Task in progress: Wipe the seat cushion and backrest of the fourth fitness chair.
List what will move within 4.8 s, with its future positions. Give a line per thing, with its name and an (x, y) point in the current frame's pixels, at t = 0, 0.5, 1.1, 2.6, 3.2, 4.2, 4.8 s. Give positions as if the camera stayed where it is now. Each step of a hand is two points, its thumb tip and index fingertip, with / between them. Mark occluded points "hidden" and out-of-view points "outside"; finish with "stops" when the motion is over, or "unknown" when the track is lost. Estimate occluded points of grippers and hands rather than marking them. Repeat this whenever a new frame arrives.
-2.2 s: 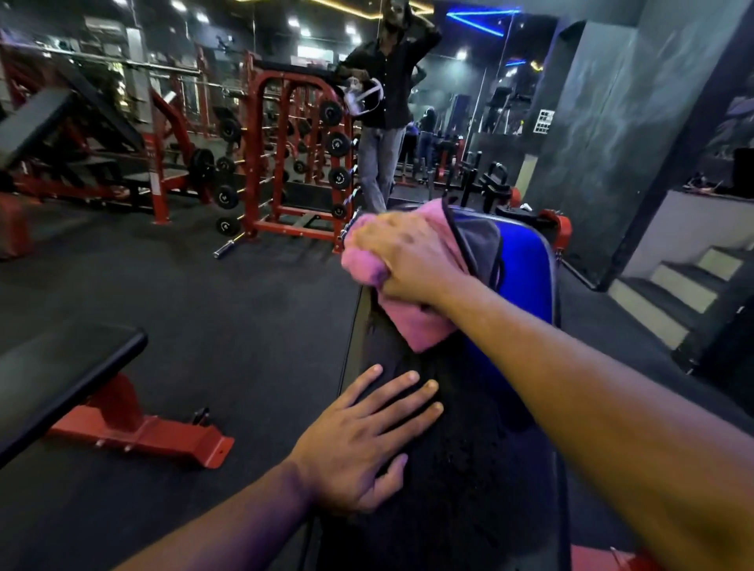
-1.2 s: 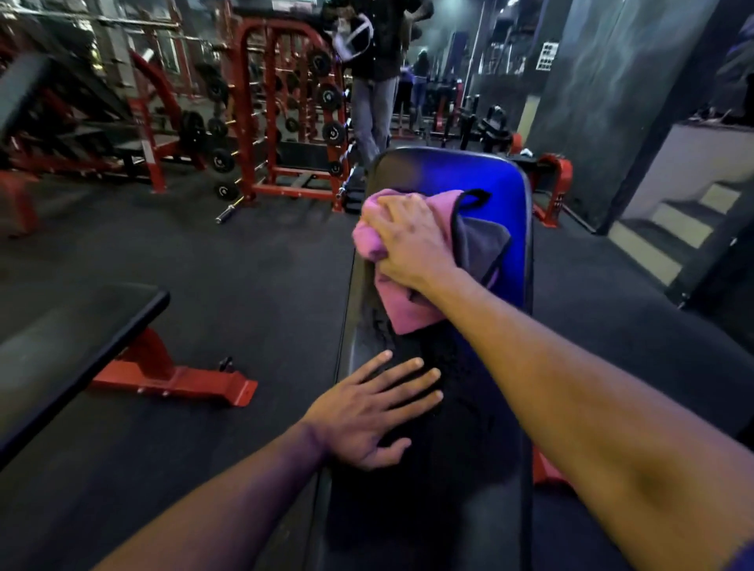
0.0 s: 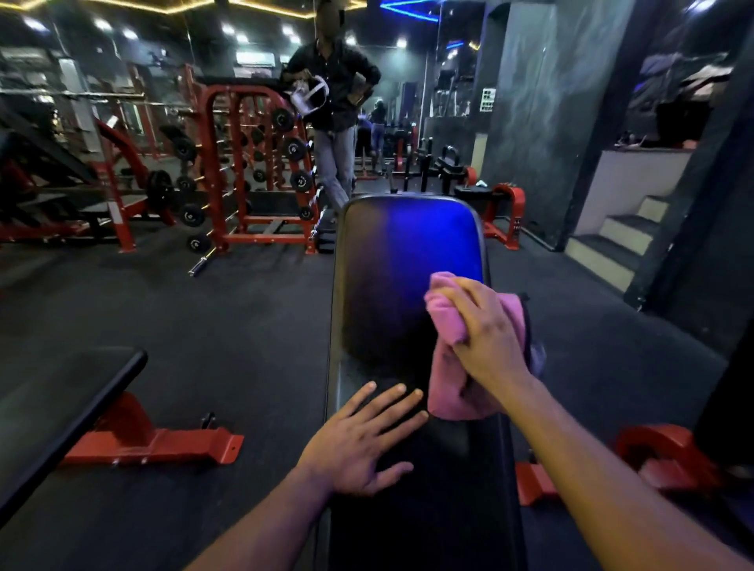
pink and gray cleaning cloth: (475, 346) (473, 431) (495, 441) (488, 258) (488, 252) (488, 219) (484, 210)
left hand: (407, 460)/(420, 407) (389, 428)/(387, 380) (391, 428)/(389, 379) (427, 263)/(419, 229) (427, 264)/(419, 230) (425, 266)/(419, 233) (421, 285)/(418, 248)
right hand: (454, 333)/(443, 293) (434, 408)/(429, 364) (468, 430)/(446, 387) (473, 233)/(473, 236) (475, 220)/(475, 220) (448, 201)/(447, 198) (436, 196)/(433, 200)

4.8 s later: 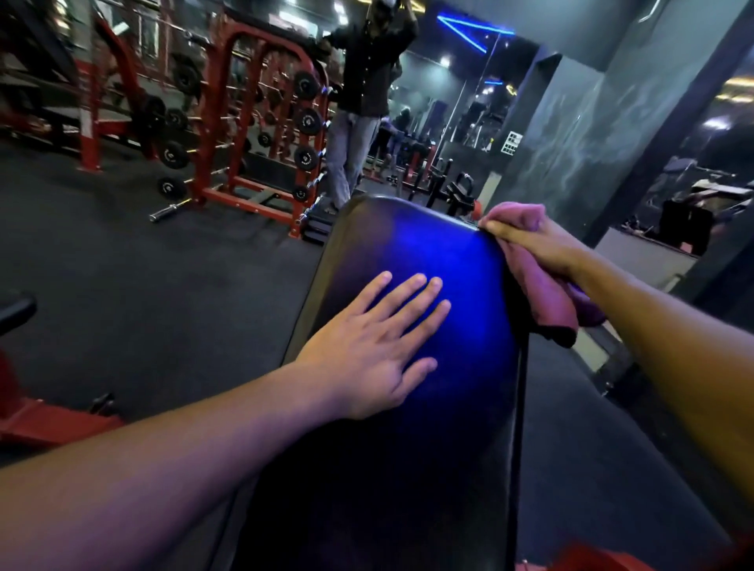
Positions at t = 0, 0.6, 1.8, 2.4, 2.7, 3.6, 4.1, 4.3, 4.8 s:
pink and gray cleaning cloth: (540, 268) (420, 219) (410, 218) (369, 220) (341, 271) (333, 312) (333, 303) (296, 391) (308, 371)
left hand: (431, 354)/(440, 297) (420, 360)/(434, 308) (385, 450)/(405, 383) (382, 467)/(413, 418) (379, 465)/(413, 418) outside/(384, 552) outside/(386, 566) outside/(383, 568) outside/(380, 570)
right hand: (479, 228)/(473, 233) (359, 196)/(364, 198) (331, 201)/(360, 199) (301, 257)/(319, 245) (271, 361)/(294, 336) (226, 405)/(277, 366) (241, 389)/(284, 346) (188, 529)/(245, 471) (193, 505)/(247, 455)

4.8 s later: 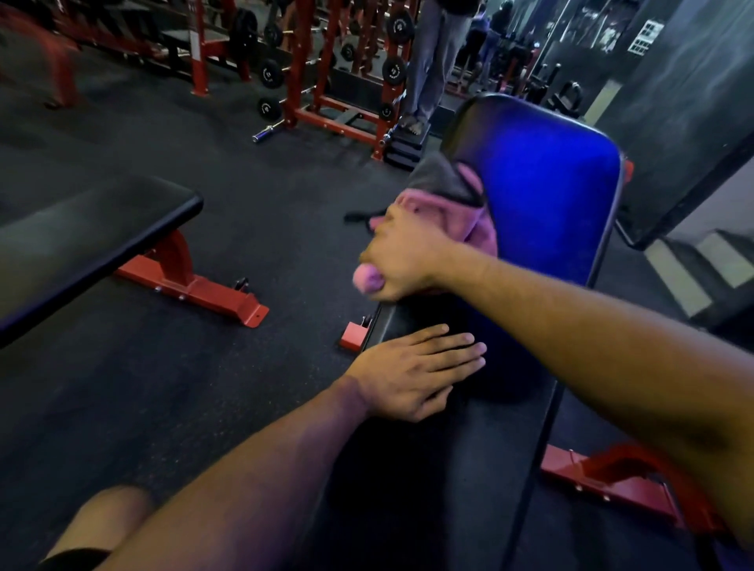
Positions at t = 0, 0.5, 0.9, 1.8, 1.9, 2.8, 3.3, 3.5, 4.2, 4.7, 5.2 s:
pink and gray cleaning cloth: (436, 224) (592, 300) (562, 351) (552, 388) (527, 477) (516, 466) (544, 418) (513, 547) (538, 426) (430, 380) (450, 363)
left hand: (447, 378)/(475, 351) (455, 384)/(482, 352) (455, 385)/(477, 351) (454, 384)/(476, 352) (450, 384)/(473, 353) (404, 452)/(415, 401) (405, 453)/(415, 403) (405, 454)/(414, 403) (391, 493)/(398, 434) (385, 499)/(391, 440) (385, 504)/(392, 443)
right hand: (366, 293)/(390, 279) (542, 250)/(556, 237) (560, 305)/(593, 286) (554, 367)/(576, 356) (534, 437)/(546, 419) (464, 456)/(482, 394) (515, 386)/(528, 336) (475, 514)/(483, 453) (507, 382)/(504, 326) (383, 410)/(364, 364) (418, 391)/(383, 350)

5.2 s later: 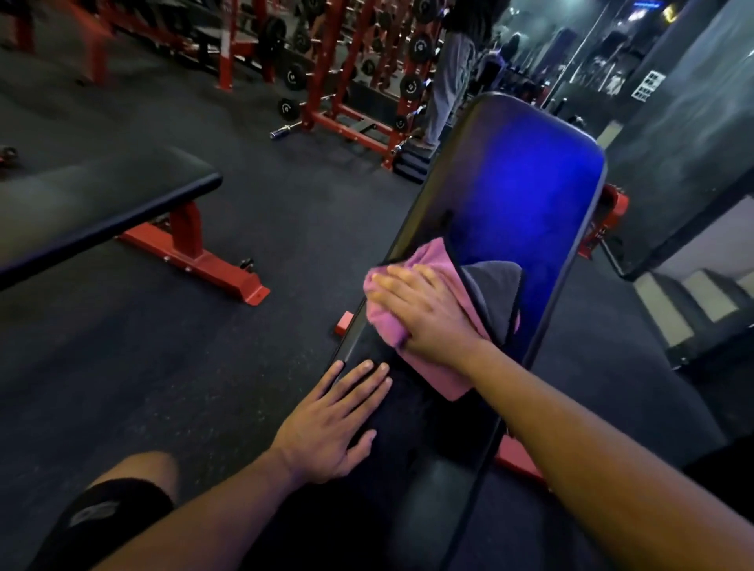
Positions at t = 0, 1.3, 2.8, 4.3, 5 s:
pink and gray cleaning cloth: (441, 311) (376, 307) (612, 299) (520, 379) (506, 423)
left hand: (371, 430)/(383, 377) (362, 436)/(389, 391) (521, 256)/(530, 216) (520, 255)/(529, 221) (387, 443)/(393, 390)
right hand: (411, 332)/(383, 297) (323, 359)/(341, 343) (643, 243)/(635, 243) (534, 330)/(547, 320) (481, 396)/(507, 357)

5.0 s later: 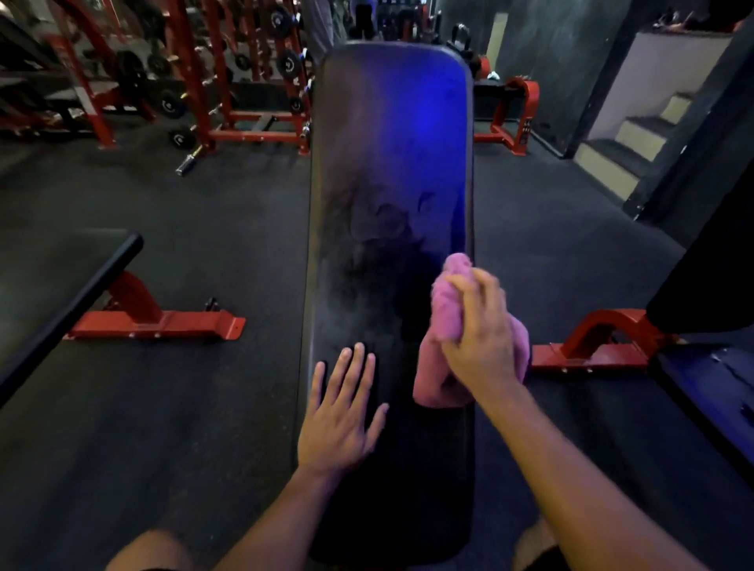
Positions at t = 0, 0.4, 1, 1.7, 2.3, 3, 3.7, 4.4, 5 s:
pink and gray cleaning cloth: (464, 337) (446, 361) (447, 362) (449, 370) (475, 402) (466, 444) (466, 440) (385, 336) (356, 334)
left hand: (378, 400)/(364, 355) (369, 402)/(363, 358) (365, 429)/(357, 384) (365, 430)/(357, 385) (366, 432)/(356, 384) (367, 432)/(357, 384) (368, 433)/(359, 385) (359, 468)/(356, 416) (359, 472)/(358, 419)
right hand: (436, 324)/(442, 281) (397, 371)/(408, 317) (415, 345)/(412, 306) (415, 357)/(411, 317) (483, 380)/(483, 349) (452, 397)/(460, 401) (453, 396)/(464, 392) (334, 348)/(323, 306) (323, 360)/(291, 334)

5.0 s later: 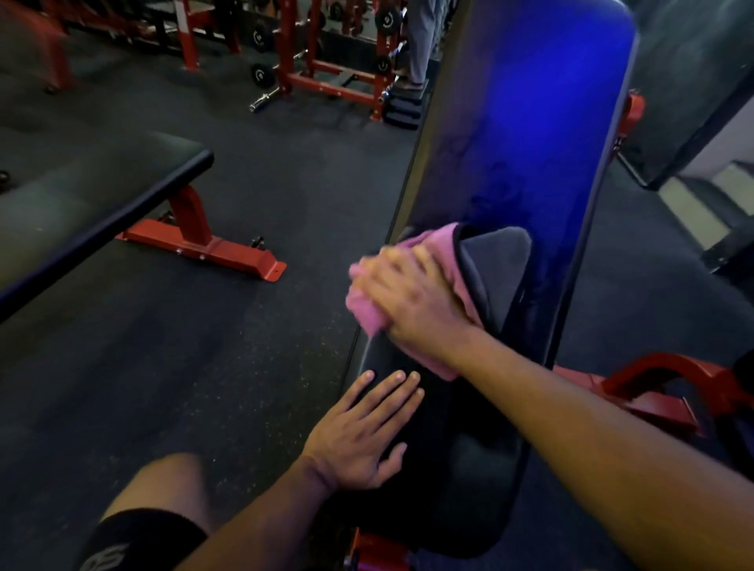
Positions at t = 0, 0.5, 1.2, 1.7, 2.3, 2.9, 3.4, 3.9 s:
pink and gray cleaning cloth: (436, 294) (429, 283) (404, 263) (392, 287) (405, 316) (571, 456) (483, 536) (500, 426)
left hand: (400, 439)/(413, 385) (399, 441)/(415, 385) (398, 437)/(413, 383) (400, 438)/(414, 387) (401, 435)/(413, 393) (440, 360)/(455, 317) stops
right hand: (393, 312)/(366, 276) (387, 322)/(359, 290) (339, 331)/(354, 303) (341, 334)/(350, 313) (356, 348)/(346, 332) (561, 423)/(566, 384) (427, 542)/(443, 475) (469, 379)/(486, 352)

